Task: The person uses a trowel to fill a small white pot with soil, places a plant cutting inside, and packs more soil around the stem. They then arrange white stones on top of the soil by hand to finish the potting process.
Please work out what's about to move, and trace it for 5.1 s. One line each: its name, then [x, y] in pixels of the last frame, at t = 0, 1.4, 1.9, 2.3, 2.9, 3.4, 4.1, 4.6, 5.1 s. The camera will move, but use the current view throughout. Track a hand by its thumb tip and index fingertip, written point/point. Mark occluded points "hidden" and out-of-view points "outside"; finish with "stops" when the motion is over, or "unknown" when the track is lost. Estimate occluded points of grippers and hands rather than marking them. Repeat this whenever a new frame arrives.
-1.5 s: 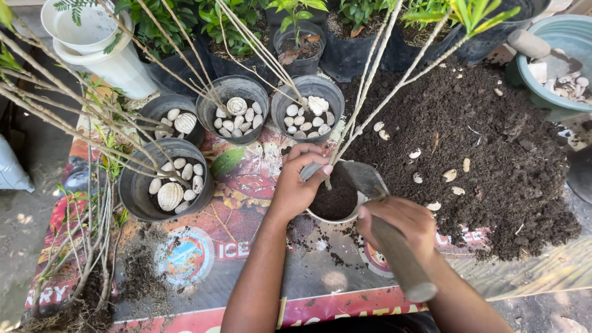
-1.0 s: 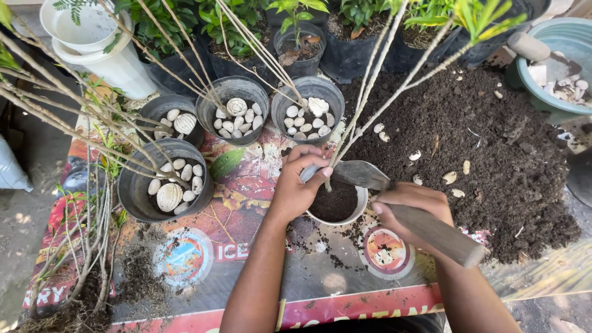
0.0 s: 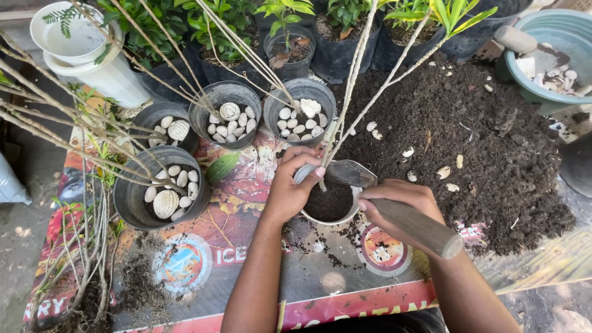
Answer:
metal trowel with wooden handle: [385, 205] [363, 252] [369, 257] [382, 246] [381, 243] [377, 246] [375, 242] [386, 232] [367, 242]
right hand: [360, 206]/[360, 201] [338, 249]/[343, 247] [350, 250]/[354, 250] [357, 245]/[359, 240] [354, 244]/[358, 239] [356, 247]/[356, 240] [355, 241]/[357, 238] [366, 233]/[368, 231] [348, 244]/[349, 239]

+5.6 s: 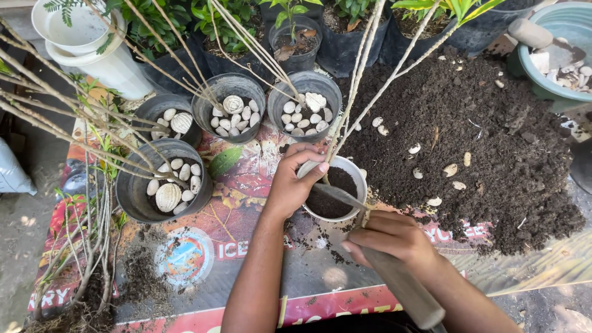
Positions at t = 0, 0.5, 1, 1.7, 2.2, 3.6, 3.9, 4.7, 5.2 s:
metal trowel with wooden handle: [368, 248] [398, 237] [417, 223] [418, 214] [428, 219] [401, 201] [412, 200] [364, 238] [357, 236]
right hand: [347, 243]/[351, 241] [377, 236]/[379, 234] [391, 232]/[391, 228] [413, 234]/[386, 211] [411, 242]/[390, 221] [403, 221]/[359, 210] [389, 211]/[384, 188] [349, 221]/[355, 218] [349, 240]/[343, 220]

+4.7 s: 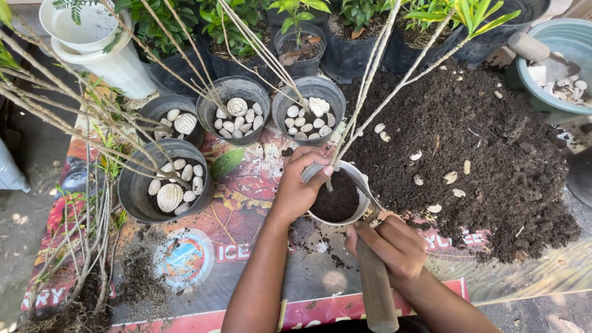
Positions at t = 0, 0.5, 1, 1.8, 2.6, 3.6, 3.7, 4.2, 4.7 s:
metal trowel with wooden handle: [367, 242] [360, 240] [370, 243] [391, 220] [378, 231] [414, 240] [408, 238] [380, 233] [385, 237]
branched plant cutting with yellow-green leaves: [376, 102] [371, 100] [376, 99] [368, 99] [366, 98] [363, 94] [350, 92] [312, 94] [317, 92]
left hand: [331, 170]/[329, 163] [332, 169]/[329, 162] [331, 169]/[329, 162] [331, 167]/[328, 162] [330, 169]/[329, 163] [308, 170]/[313, 159] [305, 176]/[310, 166] [309, 196]/[305, 185] [316, 165]/[310, 143]
right hand: [353, 225]/[359, 222] [352, 244]/[347, 224] [353, 231]/[356, 224] [371, 219]/[375, 206] [362, 219]/[370, 211] [399, 220]/[407, 221] [393, 218]/[403, 220] [363, 223]/[370, 217] [368, 226]/[375, 219]

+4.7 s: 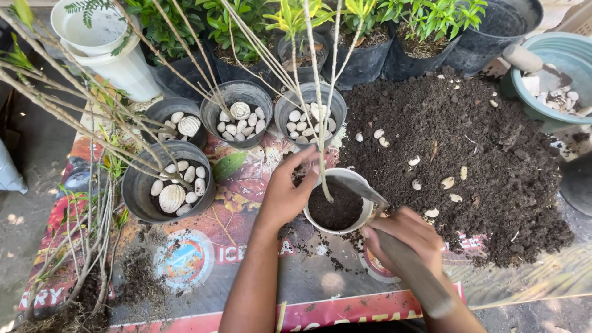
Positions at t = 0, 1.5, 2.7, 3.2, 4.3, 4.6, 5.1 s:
metal trowel with wooden handle: [385, 237] [385, 245] [384, 244] [384, 246] [377, 248] [386, 239] [391, 241]
left hand: [317, 168]/[310, 147] [326, 174]/[326, 161] stops
right hand: [368, 226]/[374, 220] [366, 234]/[370, 230] [365, 241]/[366, 230] [365, 237]/[370, 232] [366, 245]/[364, 230] [367, 240]/[367, 227] [367, 246]/[368, 233]

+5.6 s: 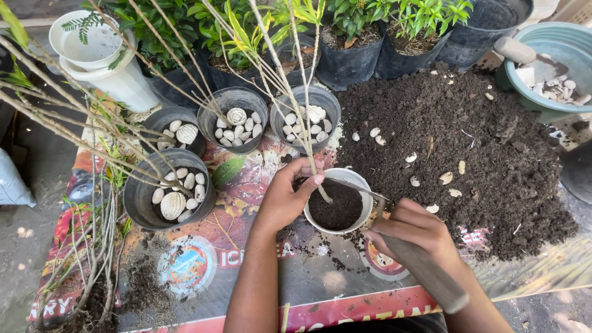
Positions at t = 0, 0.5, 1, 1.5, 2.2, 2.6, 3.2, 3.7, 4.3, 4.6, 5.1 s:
metal trowel with wooden handle: [390, 237] [388, 234] [393, 235] [410, 229] [433, 179] [421, 183] [407, 187] [411, 183] [392, 158] [385, 162] [447, 216]
right hand: [366, 236]/[368, 226] [368, 234]/[369, 224] [368, 230]/[374, 224] [381, 215]/[385, 214] [411, 164]/[410, 173] [398, 171]/[398, 176] [395, 173]/[395, 179] [398, 169]/[395, 176] [382, 147]/[379, 154] [368, 158]/[370, 164] [442, 198]/[434, 204]

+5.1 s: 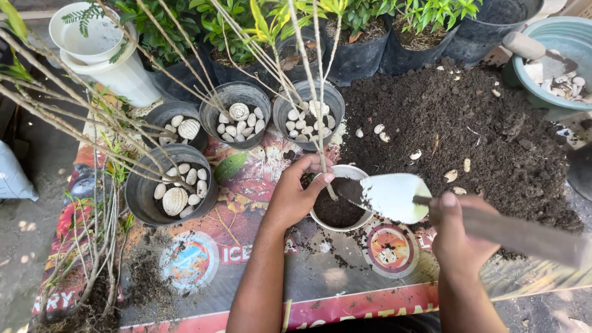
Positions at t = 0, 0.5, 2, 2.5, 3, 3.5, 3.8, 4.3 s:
metal trowel with wooden handle: [453, 216] [372, 260] [358, 264] [363, 264] [373, 261] [372, 265] [383, 258] [413, 251]
right hand: [448, 197]/[440, 203] [356, 259]/[359, 257] [345, 262]/[349, 260] [347, 264]/[353, 261] [353, 259]/[359, 256] [353, 262]/[359, 261] [361, 256]/[368, 256] [387, 244]/[387, 244]

